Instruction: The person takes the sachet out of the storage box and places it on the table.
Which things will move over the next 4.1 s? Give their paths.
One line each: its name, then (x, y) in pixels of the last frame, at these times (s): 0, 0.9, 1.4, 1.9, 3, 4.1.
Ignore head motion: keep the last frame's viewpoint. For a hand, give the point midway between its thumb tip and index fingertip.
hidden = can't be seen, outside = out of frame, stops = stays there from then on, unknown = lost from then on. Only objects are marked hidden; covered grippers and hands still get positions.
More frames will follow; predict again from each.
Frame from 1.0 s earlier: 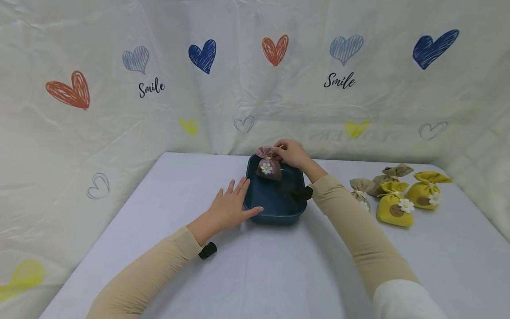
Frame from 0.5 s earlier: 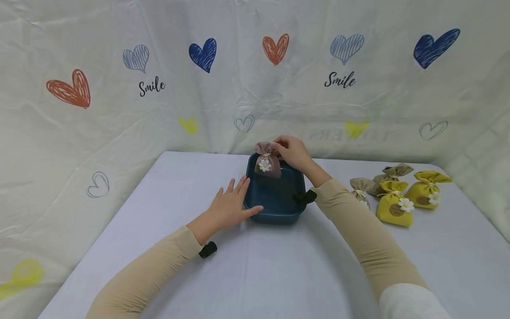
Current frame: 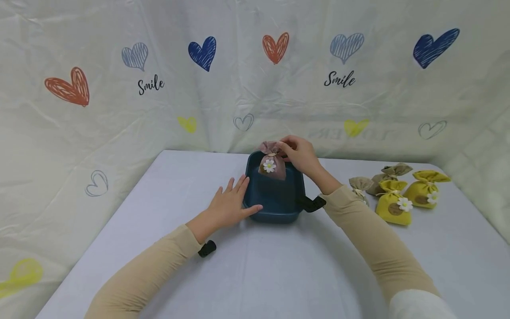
pink sachet with white flower: (271, 164) (291, 168) (305, 169) (323, 173) (369, 178) (412, 188)
right hand: (283, 144) (307, 148) (323, 149) (344, 154) (394, 158) (447, 168)

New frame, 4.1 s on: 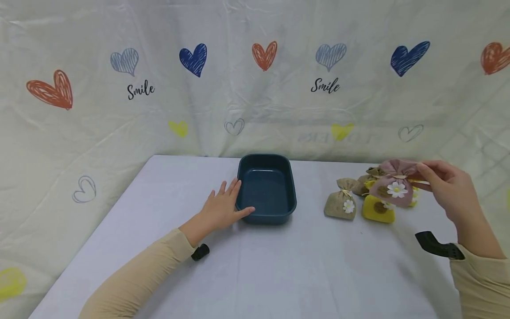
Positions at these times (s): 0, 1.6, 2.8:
pink sachet with white flower: (394, 186) (423, 209) hidden
right hand: (423, 166) (451, 191) unknown

